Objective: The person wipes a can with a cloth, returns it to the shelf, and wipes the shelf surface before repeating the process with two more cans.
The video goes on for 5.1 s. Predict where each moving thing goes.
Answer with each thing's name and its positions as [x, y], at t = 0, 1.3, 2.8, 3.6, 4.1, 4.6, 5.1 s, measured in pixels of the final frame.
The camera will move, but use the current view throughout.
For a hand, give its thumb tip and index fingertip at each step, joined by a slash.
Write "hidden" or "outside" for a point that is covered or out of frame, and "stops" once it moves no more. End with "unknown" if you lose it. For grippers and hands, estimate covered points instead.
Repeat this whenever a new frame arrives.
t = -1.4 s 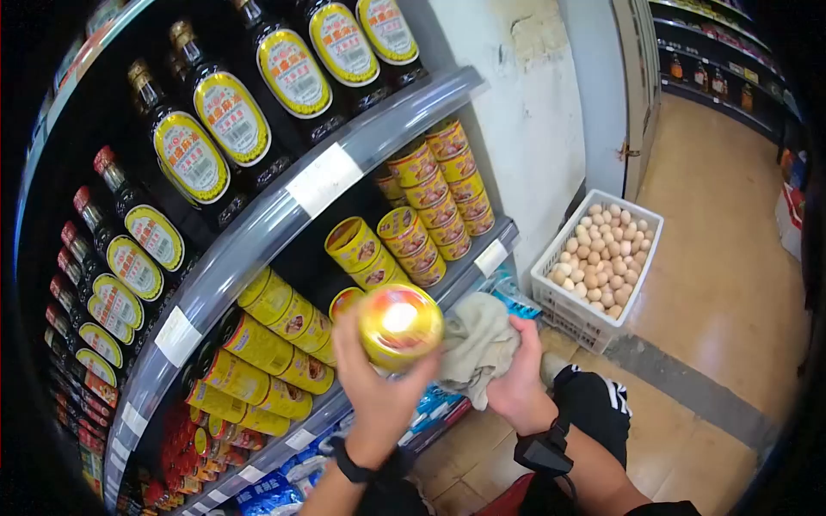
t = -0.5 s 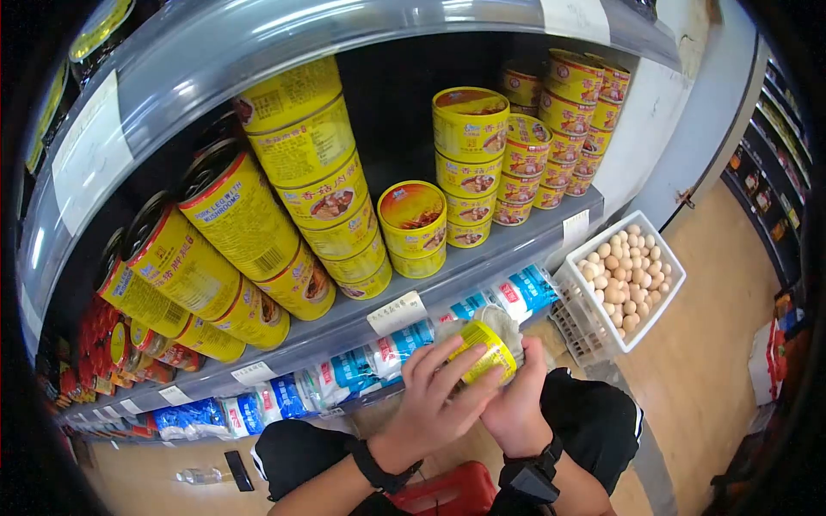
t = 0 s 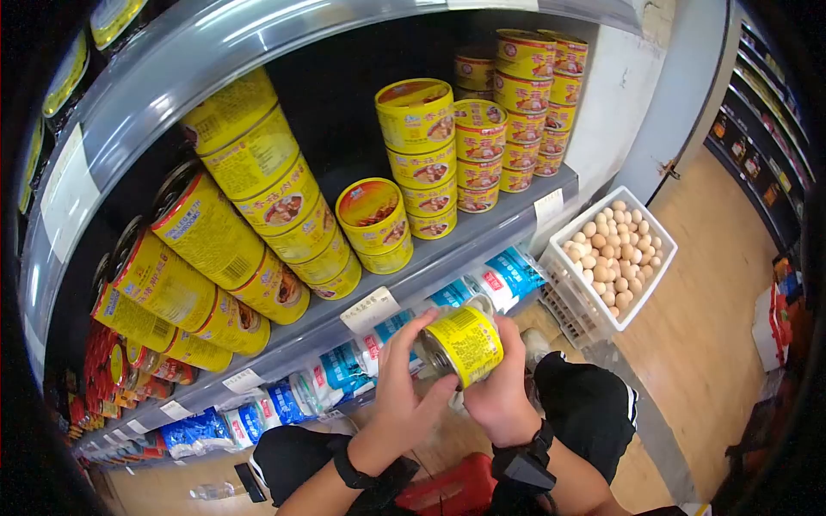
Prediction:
yellow food can: [462, 344] [470, 341] [448, 346] [447, 352] [452, 349] [426, 327] [394, 208]
gray cleaning cloth: [475, 313] [493, 322] [489, 329] [495, 324] [500, 317] [494, 350] [547, 331]
left hand: [456, 378]/[424, 316] [466, 381]/[464, 325] [463, 380]/[439, 314] [463, 375]/[458, 329] [459, 380]/[457, 322] [465, 363]/[408, 308] [463, 229]/[401, 167]
right hand: [498, 312]/[462, 305] [505, 316]/[473, 307] [501, 314]/[486, 310] [500, 312]/[489, 313] [501, 305]/[488, 311] [504, 305]/[489, 306] [571, 289]/[554, 297]

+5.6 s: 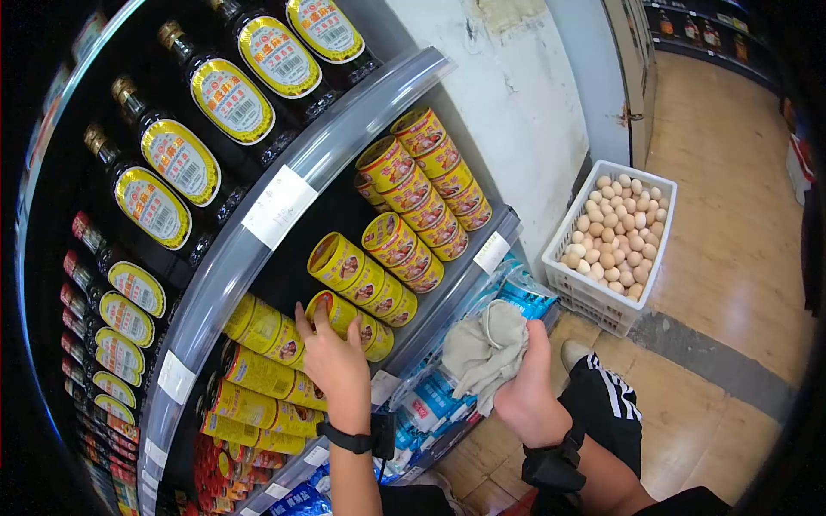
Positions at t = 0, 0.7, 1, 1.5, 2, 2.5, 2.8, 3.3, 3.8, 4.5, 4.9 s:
yellow food can: [336, 261] [333, 276] [450, 401] [468, 425] [555, 370] [532, 351] [537, 348] [518, 343] [521, 351] [489, 358] [476, 367]
gray cleaning cloth: [484, 351] [472, 359] [467, 362] [483, 391] [592, 330] [563, 323] [553, 317] [538, 321] [540, 322] [522, 340] [499, 367]
left hand: [354, 321]/[323, 303] [363, 288]/[300, 267] [473, 418]/[425, 379] [473, 450]/[442, 397] [574, 405]/[538, 338] [539, 384]/[504, 335] [519, 379]/[501, 331] [508, 374]/[480, 338] [507, 378]/[490, 335] [486, 392]/[471, 334] [477, 404]/[464, 339]
right hand: [526, 317]/[489, 313] [511, 317]/[470, 319] [473, 346]/[473, 350] [490, 375]/[486, 375] [609, 318]/[596, 314] [576, 312]/[550, 310] [568, 310]/[539, 308] [550, 319]/[519, 312] [556, 322]/[523, 317] [515, 328]/[516, 334] [485, 362]/[495, 365]

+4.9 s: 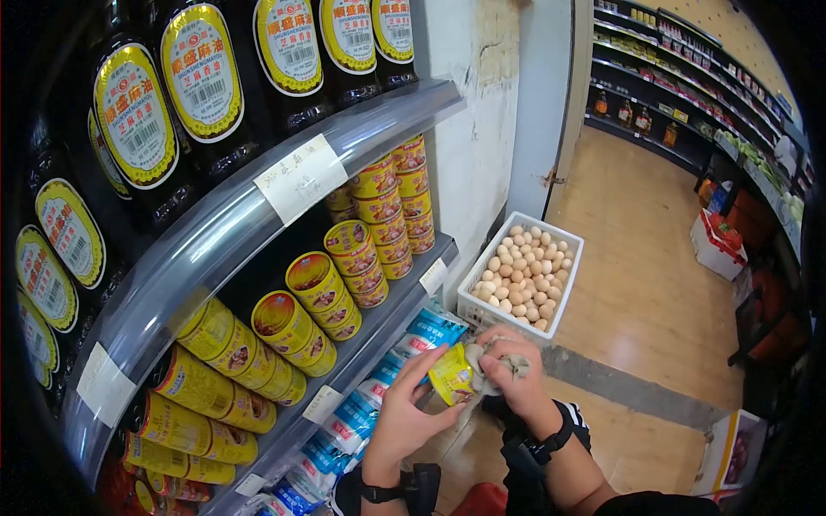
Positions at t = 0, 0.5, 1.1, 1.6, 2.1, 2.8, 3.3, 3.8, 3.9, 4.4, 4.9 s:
yellow food can: [454, 374] [462, 371] [267, 301] stops
yellow food can: [314, 280] [314, 280] [314, 280] [314, 280] [314, 272] [467, 359] [460, 367] [486, 358] [493, 358] [501, 347] [505, 350]
gray cleaning cloth: [489, 368] [490, 358] [483, 365] [487, 363] [488, 364] [493, 347] [489, 347] [499, 335] [505, 331] [520, 330] [522, 329]
left hand: [462, 406]/[445, 348] [478, 397]/[432, 355] [298, 314]/[251, 286] [332, 291]/[300, 257] [342, 278]/[297, 247] [486, 371]/[459, 336] [476, 369]/[445, 330] [501, 379]/[471, 341] [504, 383]/[476, 337] [503, 379]/[495, 331] [505, 379]/[486, 330]
right hand: [478, 364]/[482, 367] [494, 330]/[480, 336] [497, 327]/[489, 334] [500, 327]/[486, 331] [501, 325]/[488, 332] [502, 341]/[486, 346] [499, 339]/[474, 336] [518, 349]/[480, 338] [519, 350]/[484, 339] [529, 339]/[491, 327] [541, 333]/[502, 321]

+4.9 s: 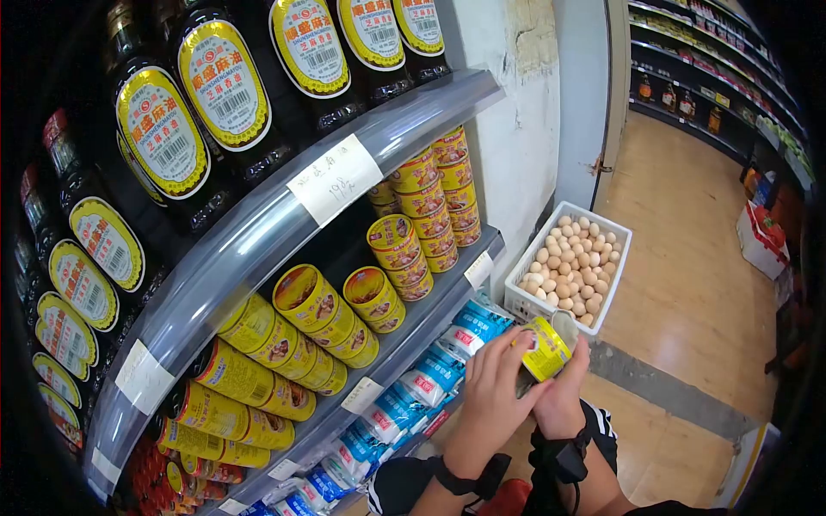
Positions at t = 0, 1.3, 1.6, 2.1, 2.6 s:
yellow food can: [545, 348] [517, 344] [498, 377] [399, 341] [293, 276]
gray cleaning cloth: [564, 328] [551, 343] [525, 359] [521, 364] [506, 369]
left hand: [542, 379]/[525, 329] [537, 366]/[496, 329] [521, 398]/[495, 343] [433, 356]/[368, 318] [323, 263]/[258, 262]
right hand: [583, 332]/[544, 318] [564, 328]/[545, 322] [529, 351]/[529, 351] [526, 345]/[526, 349] [506, 351]/[504, 355]

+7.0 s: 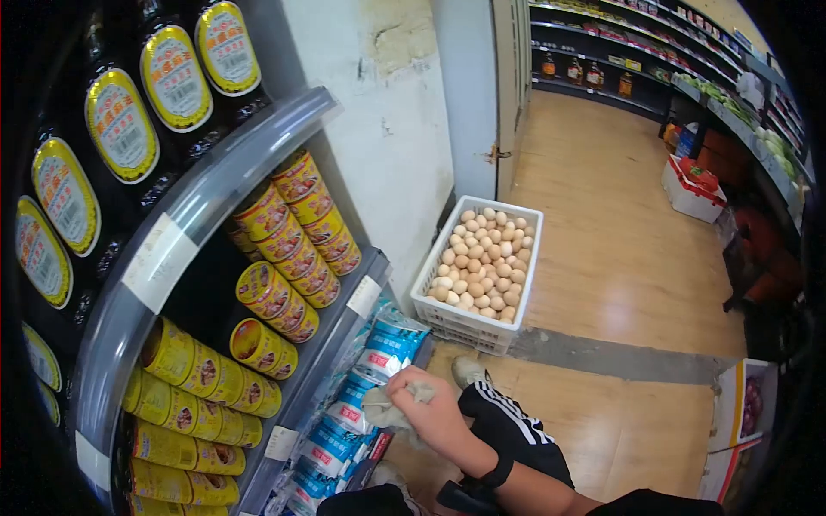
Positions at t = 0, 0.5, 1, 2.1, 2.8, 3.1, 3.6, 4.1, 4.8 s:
yellow food can: [254, 343] [254, 343] [254, 343] [271, 340] [397, 376] [441, 398] [440, 397] [437, 382] [439, 382]
gray cleaning cloth: hidden hidden hidden [396, 408] [431, 388] [428, 365] [433, 367] [441, 362] [443, 360]

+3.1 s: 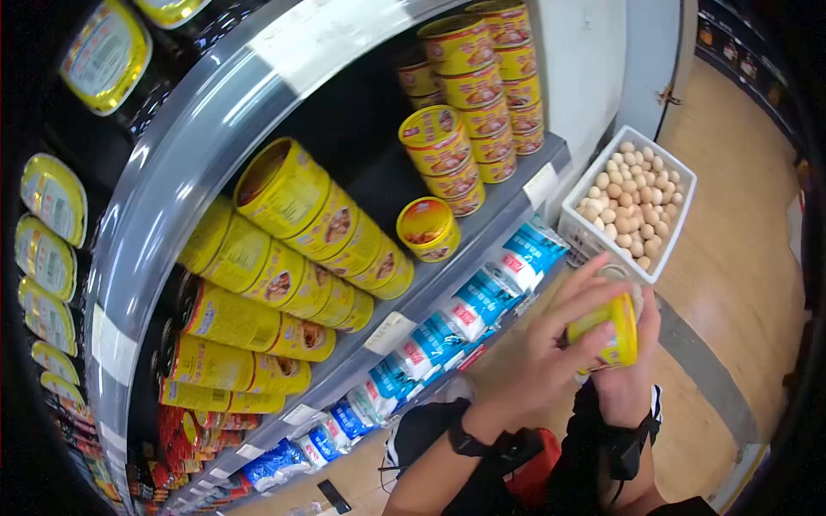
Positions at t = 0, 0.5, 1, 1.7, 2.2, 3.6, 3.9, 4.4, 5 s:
yellow food can: [605, 330] [600, 329] [601, 310] [599, 310] [602, 311] [590, 293] [564, 299] [533, 283] [516, 276]
gray cleaning cloth: [619, 286] [620, 291] [626, 289] [623, 287] [622, 285] [612, 324] [611, 310] [588, 318] [553, 357]
left hand: [612, 334]/[610, 268] [636, 355]/[631, 298] [624, 344]/[619, 283] [611, 339]/[594, 279] [611, 339]/[593, 276] [589, 335]/[594, 270] [572, 337]/[581, 266] [541, 314]/[552, 257] [544, 311]/[496, 244]
right hand: [646, 286]/[617, 275] [638, 290]/[613, 284] [641, 290]/[609, 274] [633, 292]/[603, 276] [639, 292]/[608, 275] [630, 284]/[606, 270] [637, 283]/[622, 277] [573, 309]/[581, 291] [541, 337]/[556, 270]

